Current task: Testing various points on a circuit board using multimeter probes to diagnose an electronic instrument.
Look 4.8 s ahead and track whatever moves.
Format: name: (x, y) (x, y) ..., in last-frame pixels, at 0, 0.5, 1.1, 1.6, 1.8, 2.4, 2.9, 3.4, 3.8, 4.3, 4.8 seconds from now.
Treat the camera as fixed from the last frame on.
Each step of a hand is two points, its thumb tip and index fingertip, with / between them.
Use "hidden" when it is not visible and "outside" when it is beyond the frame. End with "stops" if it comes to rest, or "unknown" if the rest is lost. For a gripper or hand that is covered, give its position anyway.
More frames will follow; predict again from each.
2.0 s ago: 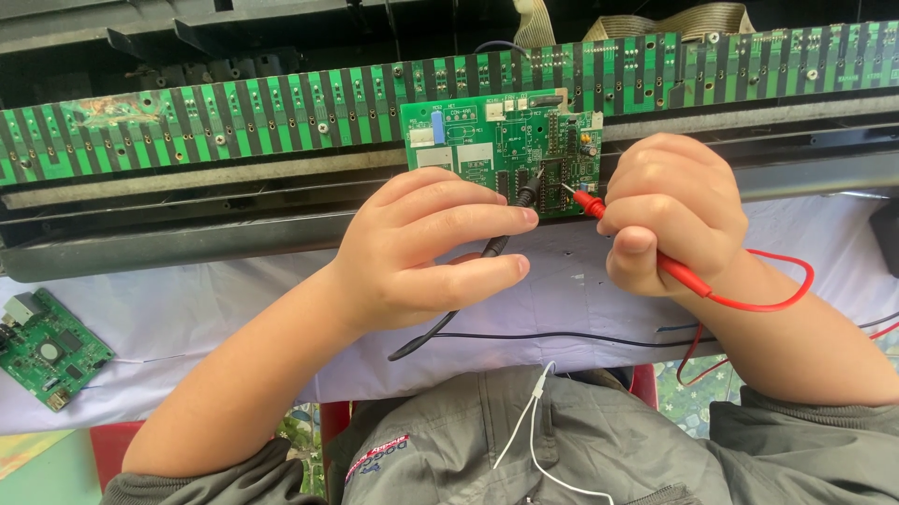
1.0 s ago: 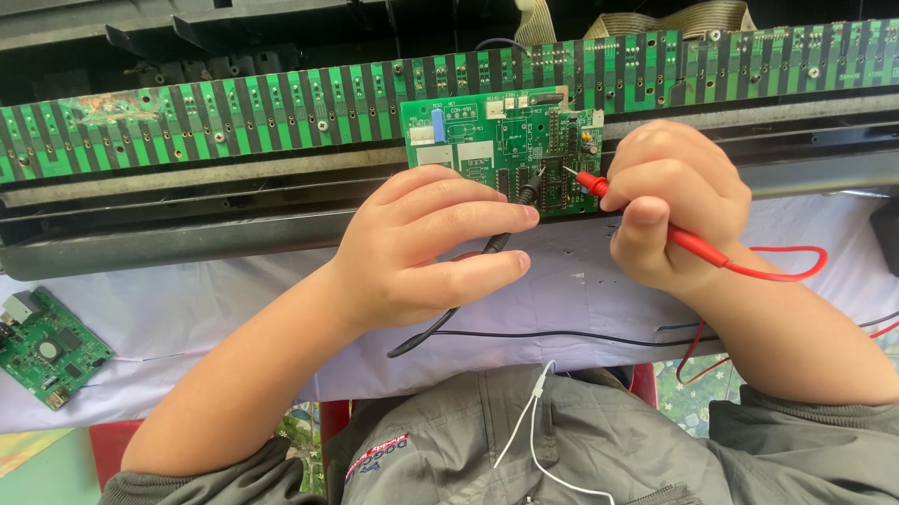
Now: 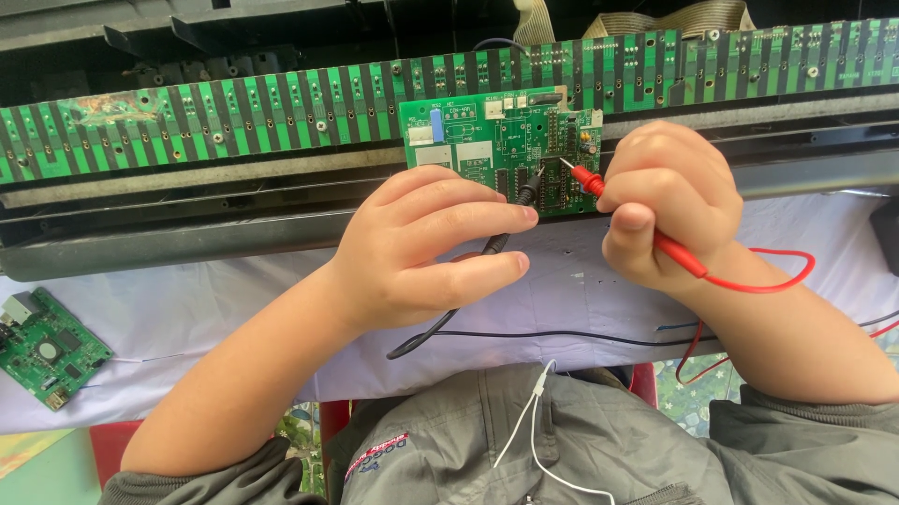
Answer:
red multimeter probe: (636, 222) (640, 237) (643, 240) (660, 235) (666, 237) (661, 238) (663, 231) (664, 222) (661, 217) (644, 224) (650, 223)
black multimeter probe: (511, 219) (511, 219) (505, 242) (506, 253) (507, 260) (507, 268) (508, 269) (488, 252) (488, 243) stops
left hand: (495, 239)/(517, 263) (495, 239)/(517, 264) (491, 255)/(515, 276) (499, 279)/(517, 293) (508, 284)/(520, 300) (499, 285)/(513, 295) (505, 288)/(508, 298) (472, 251)/(501, 259) (474, 236)/(499, 252) stops
right hand: (630, 208)/(611, 203) (634, 228)/(615, 220) (640, 230)/(620, 224) (654, 214)/(628, 224) (660, 211)/(634, 229) (651, 211)/(628, 229) (653, 199)/(628, 229) (654, 183)/(629, 223) (655, 180)/(627, 219) (633, 192)/(606, 218) (643, 190)/(612, 219)

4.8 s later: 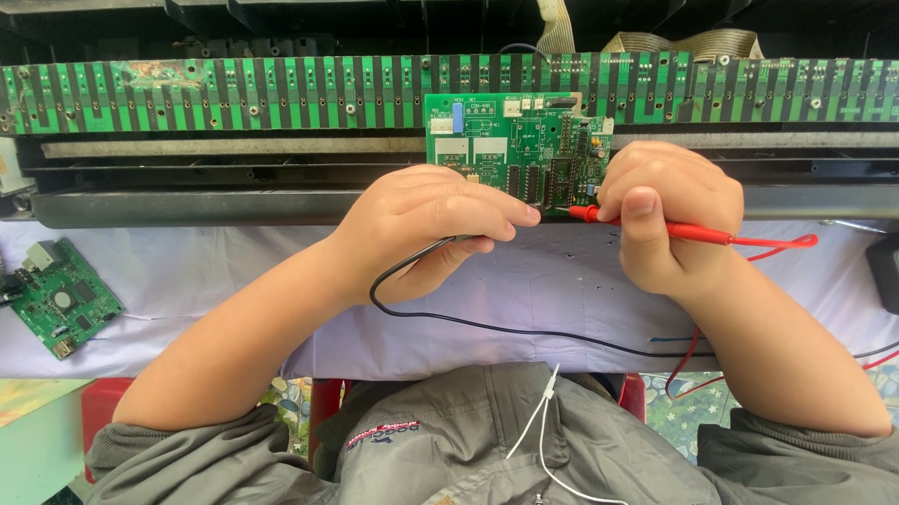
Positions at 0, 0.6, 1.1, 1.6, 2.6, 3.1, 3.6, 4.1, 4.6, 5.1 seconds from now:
red multimeter probe: (648, 224) (658, 224) (660, 224) (663, 221) (659, 207) (664, 204) stops
black multimeter probe: (492, 227) (491, 229) (491, 227) (485, 212) (497, 206) (493, 205) (492, 205) (492, 213) (496, 206) (493, 199)
left hand: (481, 225)/(505, 236) (482, 225)/(507, 237) (485, 227)/(507, 233) (470, 211)/(500, 217) (477, 213)/(509, 223) (473, 208)/(506, 219) (474, 210)/(504, 220) (472, 211)/(504, 226) (486, 210)/(508, 225) (469, 211)/(499, 216)
right hand: (642, 190)/(613, 221) (655, 184)/(626, 220) (661, 182)/(626, 218) (668, 182)/(630, 213) (667, 178)/(623, 188) (679, 170)/(625, 187) (677, 165)/(627, 189) stops

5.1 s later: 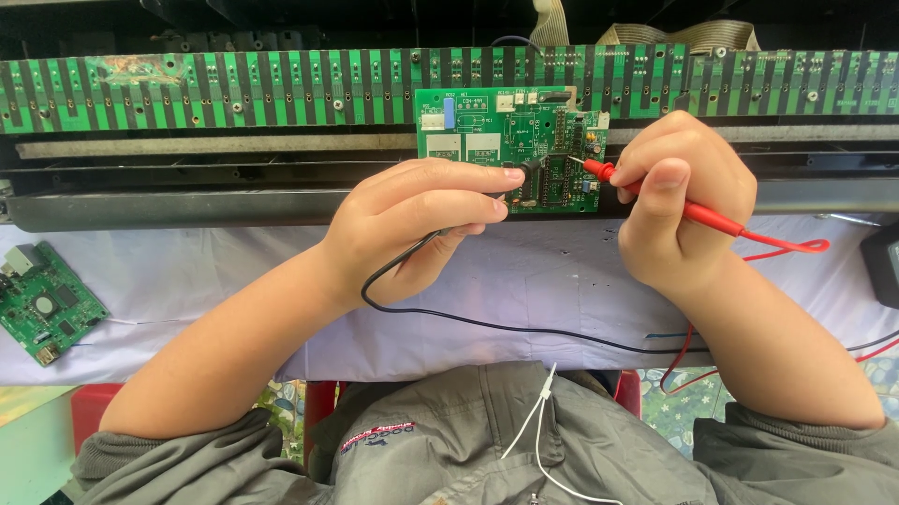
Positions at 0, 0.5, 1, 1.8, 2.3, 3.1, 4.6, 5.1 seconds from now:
red multimeter probe: (663, 198) (662, 199) (662, 198) (664, 208) (666, 195) (667, 196) (664, 214) (663, 217)
left hand: (463, 210)/(494, 216) (461, 206)/(493, 209) (462, 203)/(491, 204) (468, 214)/(494, 215) (457, 200)/(487, 201) (457, 200)/(488, 198) (467, 218)/(496, 211) (470, 223)/(498, 216)
right hand: (674, 158)/(620, 186) (675, 157)/(622, 185) (675, 157)/(622, 185) (672, 165)/(621, 198) (680, 151)/(625, 180) (679, 151)/(623, 183) (664, 176)/(625, 210) (661, 177)/(622, 218)

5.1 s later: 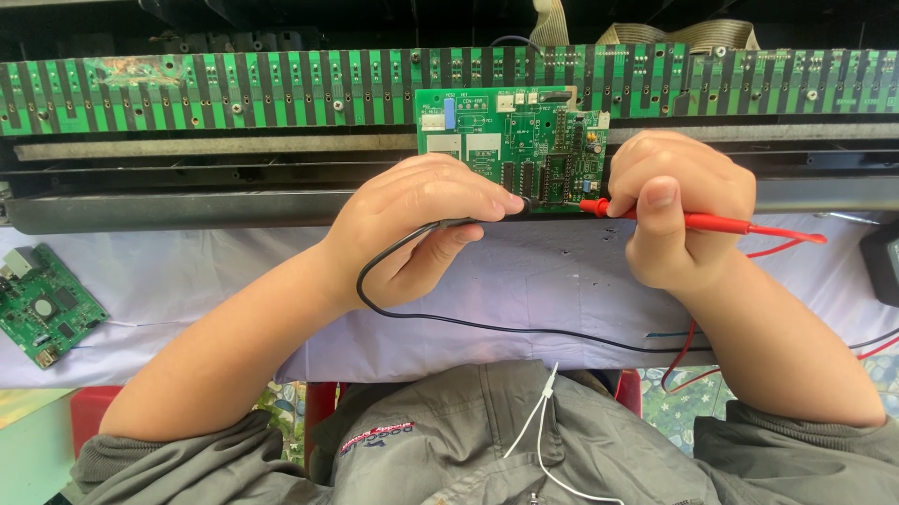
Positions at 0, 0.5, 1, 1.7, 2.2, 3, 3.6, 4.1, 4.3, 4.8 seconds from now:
red multimeter probe: (663, 216) (665, 207) (664, 202) (668, 198) (668, 190) (661, 195) stops
black multimeter probe: (482, 215) (482, 214) (481, 204) (533, 151) (512, 142) (512, 164) (519, 190) (526, 196) (525, 205) (531, 215)
left hand: (469, 224)/(498, 217) (469, 226)/(499, 215) (464, 208)/(492, 205) (540, 149)/(557, 143) (515, 141)/(532, 126) (525, 164)/(550, 156) (535, 170)/(570, 164) (553, 185)/(565, 180) (553, 192)/(567, 187) (555, 197)/(570, 198)
right hand: (661, 177)/(622, 217) (676, 166)/(624, 202) (679, 162)/(624, 191) (678, 159)/(627, 188) (667, 150)/(623, 177) (659, 159)/(622, 183) stops

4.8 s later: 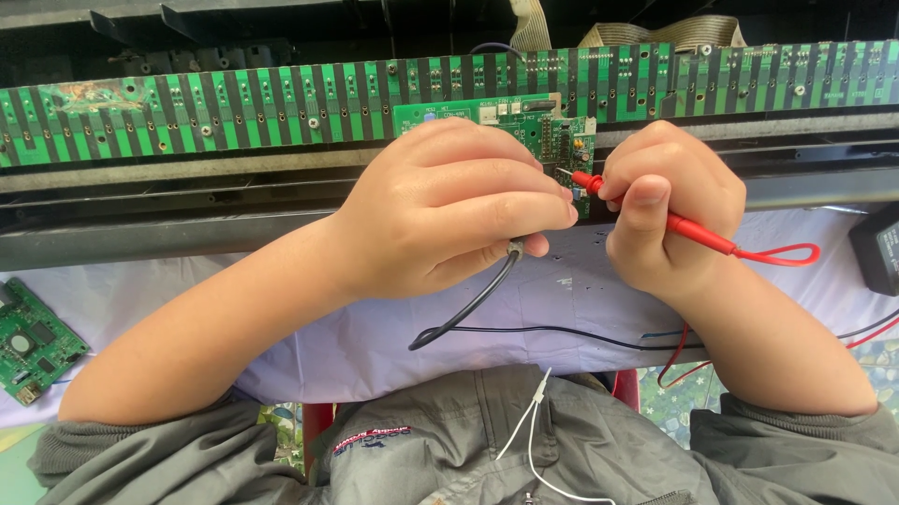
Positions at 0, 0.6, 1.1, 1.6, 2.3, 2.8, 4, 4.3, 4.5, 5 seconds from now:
red multimeter probe: (652, 213) (652, 214) (651, 228) (652, 233) (649, 235) (658, 219) (678, 188) (685, 192) (697, 180) (691, 176)
black multimeter probe: (520, 238) (521, 242) (522, 243) (525, 253) (525, 244) (522, 229) (534, 238) (534, 223) (532, 208) (522, 202)
left hand: (544, 219)/(560, 218) (544, 233)/(563, 223) (548, 242)/(563, 223) (548, 256)/(564, 238) (544, 253)/(567, 235) (545, 225)/(561, 216) (549, 227)/(567, 232) (522, 198)/(560, 216) (537, 204)/(560, 197) (513, 183)/(558, 188)
right hand: (651, 179)/(610, 194) (653, 180)/(609, 197) (642, 196)/(612, 216) (642, 197)/(613, 224) (633, 201)/(611, 229) (660, 184)/(620, 209) (668, 140)/(637, 188) (682, 145)/(643, 193) (706, 125)/(655, 174) (693, 123)/(651, 170)

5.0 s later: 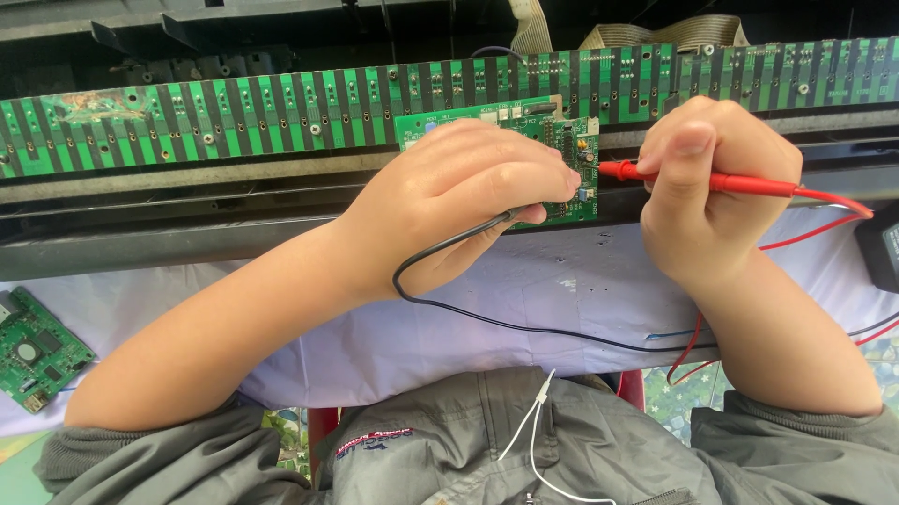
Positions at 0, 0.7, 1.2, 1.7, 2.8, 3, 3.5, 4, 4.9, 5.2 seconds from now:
red multimeter probe: (697, 180) (667, 195) (635, 200) (630, 196) (639, 206) (641, 209) (640, 197) (634, 189) (645, 202) (632, 188)
black multimeter probe: (527, 209) (514, 211) (511, 199) (513, 202) (514, 220) (515, 223) (514, 221) (514, 228) (518, 227) (522, 225)
left hand: (518, 190)/(563, 195) (526, 187)/(558, 193) (517, 173)/(548, 173) (514, 165)/(547, 178) (518, 182)/(552, 199) (515, 185)/(555, 204) (512, 188)/(552, 199) (510, 195)/(553, 210) (517, 190)/(561, 209) (517, 184)/(567, 204)
right hand: (698, 126)/(655, 173) (653, 162)/(634, 177) (608, 169)/(616, 183) (603, 175)/(611, 178) (622, 182)/(610, 186) (622, 188)/(612, 191) (618, 173)/(614, 178) (601, 177)/(609, 172) (627, 185)/(612, 188) (613, 173)/(602, 170)

